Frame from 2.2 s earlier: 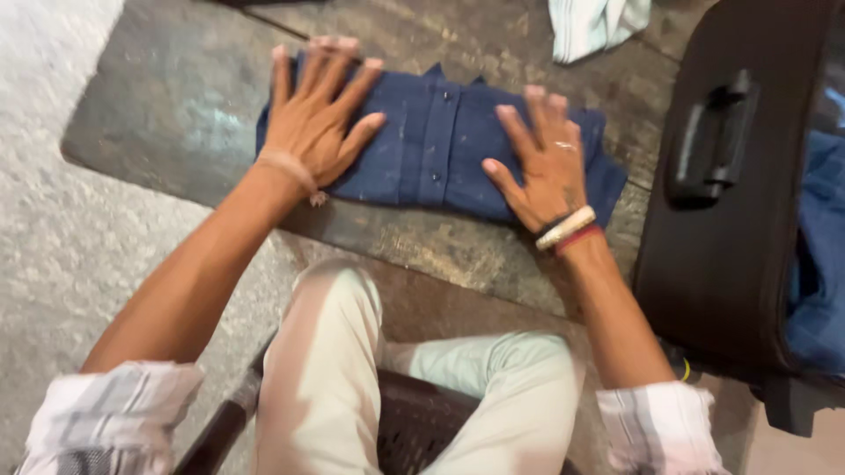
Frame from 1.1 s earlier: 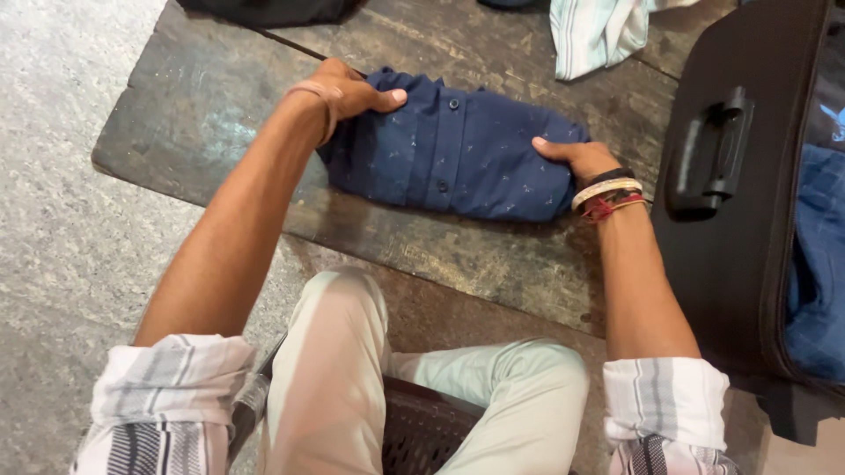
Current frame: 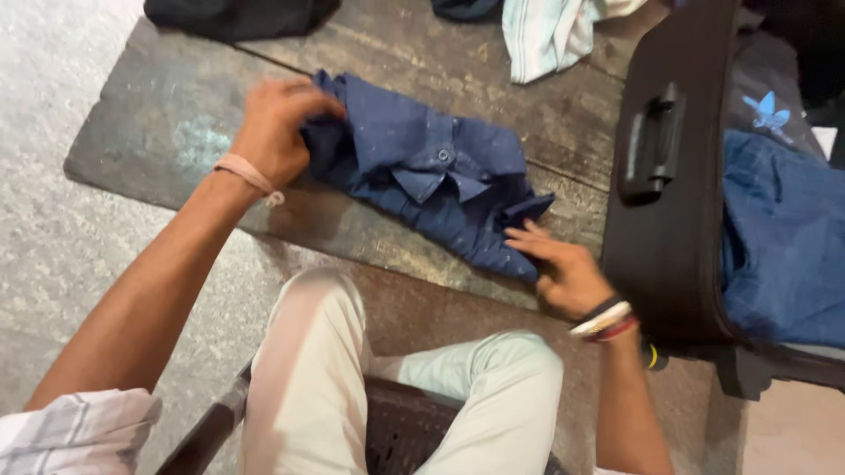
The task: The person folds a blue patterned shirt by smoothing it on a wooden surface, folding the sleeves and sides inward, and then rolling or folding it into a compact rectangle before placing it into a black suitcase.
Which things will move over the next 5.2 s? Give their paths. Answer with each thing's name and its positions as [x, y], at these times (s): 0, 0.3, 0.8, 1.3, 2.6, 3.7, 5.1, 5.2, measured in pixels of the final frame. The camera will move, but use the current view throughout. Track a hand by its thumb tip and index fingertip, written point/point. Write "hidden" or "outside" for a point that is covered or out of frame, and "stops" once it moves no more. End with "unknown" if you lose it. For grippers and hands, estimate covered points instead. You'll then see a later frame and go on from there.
blue patterned button-up shirt: [425, 172] [422, 169] [414, 158] [417, 162] [452, 169] [478, 201] [471, 198] [470, 203]
left hand: [298, 131]/[341, 112] [389, 179]/[419, 121] [309, 98]/[297, 66] [351, 103]/[353, 92] [337, 197]/[273, 155] [405, 172]/[378, 112] [437, 140]/[425, 129] [435, 173]/[426, 140]
right hand: [547, 277]/[514, 245] [538, 217]/[570, 186] [466, 226]/[488, 204] [470, 207]/[474, 201] [534, 153]/[579, 141] [535, 224]/[594, 214] [536, 174]/[546, 162] [518, 166]/[528, 151]

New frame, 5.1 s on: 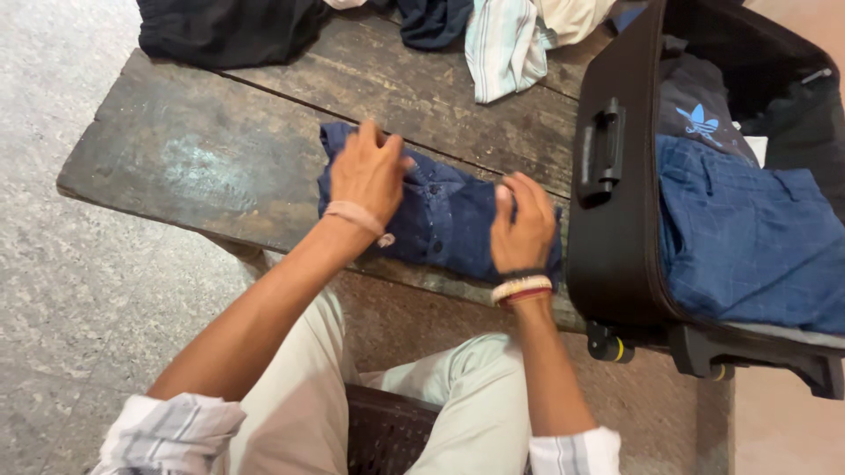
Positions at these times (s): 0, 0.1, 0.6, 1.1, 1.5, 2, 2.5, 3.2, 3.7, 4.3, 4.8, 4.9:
left hand: [407, 162]/[394, 152] [409, 191]/[398, 161] [413, 184]/[408, 156] [432, 145]/[426, 119] [390, 228]/[418, 210] [371, 269]/[389, 264] [389, 260]/[407, 243] [384, 249]/[403, 220] [371, 215]/[384, 170] [375, 185]/[342, 135] [367, 154]/[363, 156] [361, 158]/[339, 148]
right hand: [501, 188]/[509, 176] [486, 181]/[494, 166] [457, 199]/[469, 199] [499, 191]/[511, 182] [478, 270]/[491, 252] [467, 305]/[477, 285] [497, 251]/[503, 229] [456, 249]/[457, 223] [487, 166]/[492, 160] [516, 246]/[569, 241] [513, 233]/[509, 229] [508, 236]/[511, 231]

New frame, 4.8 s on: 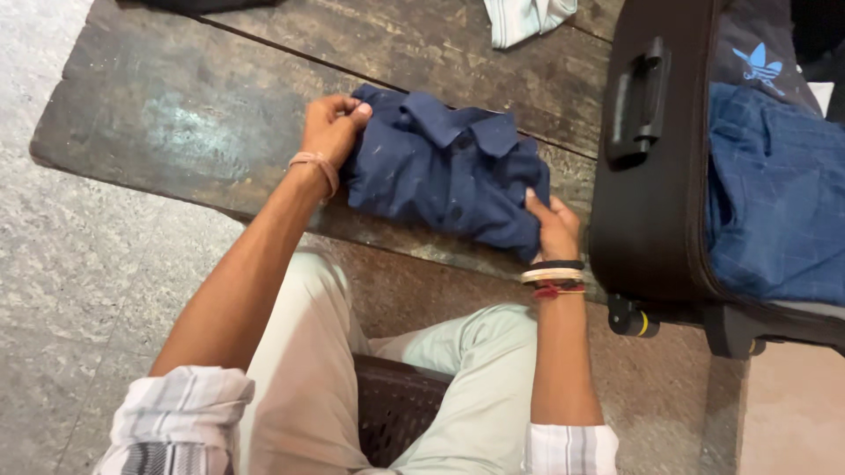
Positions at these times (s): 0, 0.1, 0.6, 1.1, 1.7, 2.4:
left hand: [372, 109]/[368, 111] [366, 113]/[342, 101] [407, 126]/[350, 85] [391, 106]/[363, 87] [427, 130]/[411, 76] [430, 130]/[419, 76]
right hand: [530, 194]/[525, 189] [524, 197]/[527, 192] [496, 176]/[540, 160] [503, 174]/[536, 163] [476, 165]/[507, 126] [476, 167]/[506, 126]

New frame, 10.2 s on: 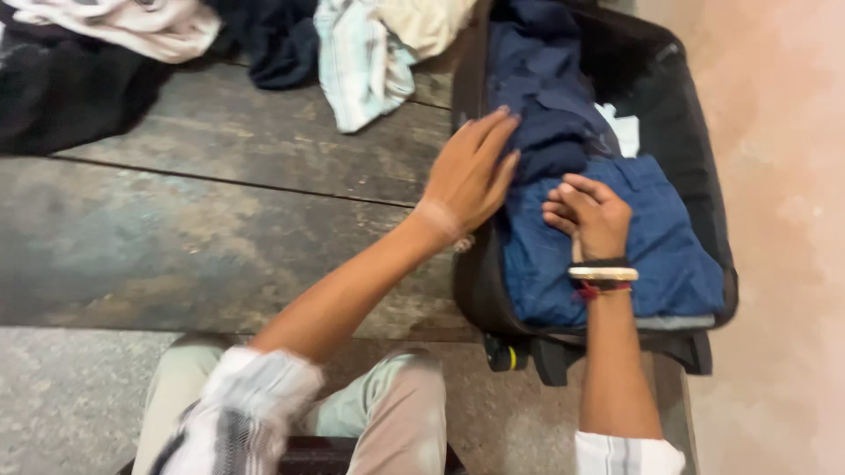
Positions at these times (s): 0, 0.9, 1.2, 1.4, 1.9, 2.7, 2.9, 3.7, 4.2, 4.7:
dark navy polo shirt with white-striped trim: [275, 37] [275, 37] [247, 9] [251, 67] [305, 177] [267, 213] [288, 267] [478, 296] [348, 246] [345, 204]
left hand: [503, 169]/[504, 133] [270, 240]/[253, 211] [270, 231]/[251, 201] [265, 235]/[233, 191] [294, 277]/[301, 239] [313, 346]/[298, 288] [327, 350]/[319, 282] [189, 305]/[196, 239] outside [109, 108]/[103, 89]
right hand: [565, 189]/[564, 180] [261, 138]/[265, 127] [259, 113]/[253, 103] [272, 190]/[273, 190] [327, 331]/[331, 312] [374, 305]/[376, 278] [390, 335]/[387, 309] [784, 238]/[834, 191] [630, 37]/outside [471, 83]/[478, 50]

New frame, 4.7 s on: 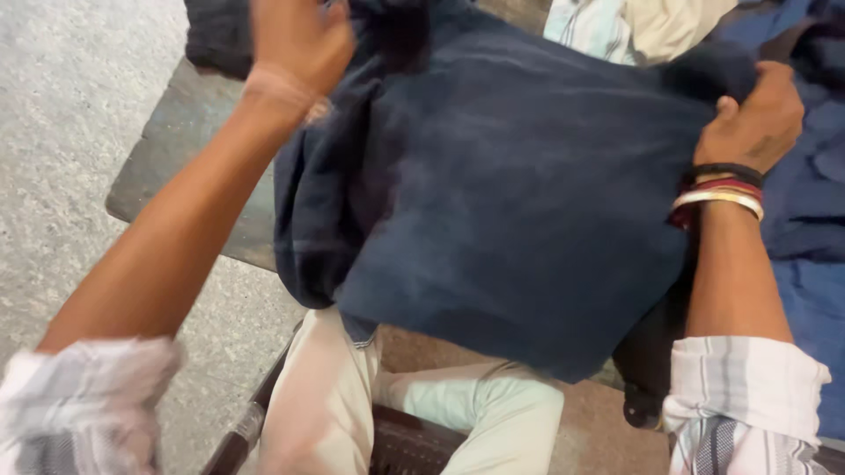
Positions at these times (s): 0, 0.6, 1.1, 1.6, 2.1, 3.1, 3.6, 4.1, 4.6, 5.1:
dark navy polo shirt with white-striped trim: [502, 198] [473, 243] [461, 204] [432, 242] [441, 266] [460, 291] [450, 294] [404, 302] [374, 303] [385, 297]
left hand: [318, 20]/outside [313, 311]/[305, 312] [305, 282]/[313, 279] [183, 277]/[201, 291] [264, 401]/[259, 343] [236, 242]/[239, 194] [230, 259]/[187, 233] [119, 245]/[104, 235] [160, 228]/[189, 180] [179, 233]/[229, 214]
right hand: [726, 110]/[766, 73] [579, 391]/[588, 418] [561, 356]/[538, 359] [613, 367]/[608, 360] [657, 402]/[646, 385] [641, 373]/[676, 357] [621, 397]/[637, 389] [563, 394]/[574, 390] [548, 374]/[555, 357] [550, 362]/[553, 352]

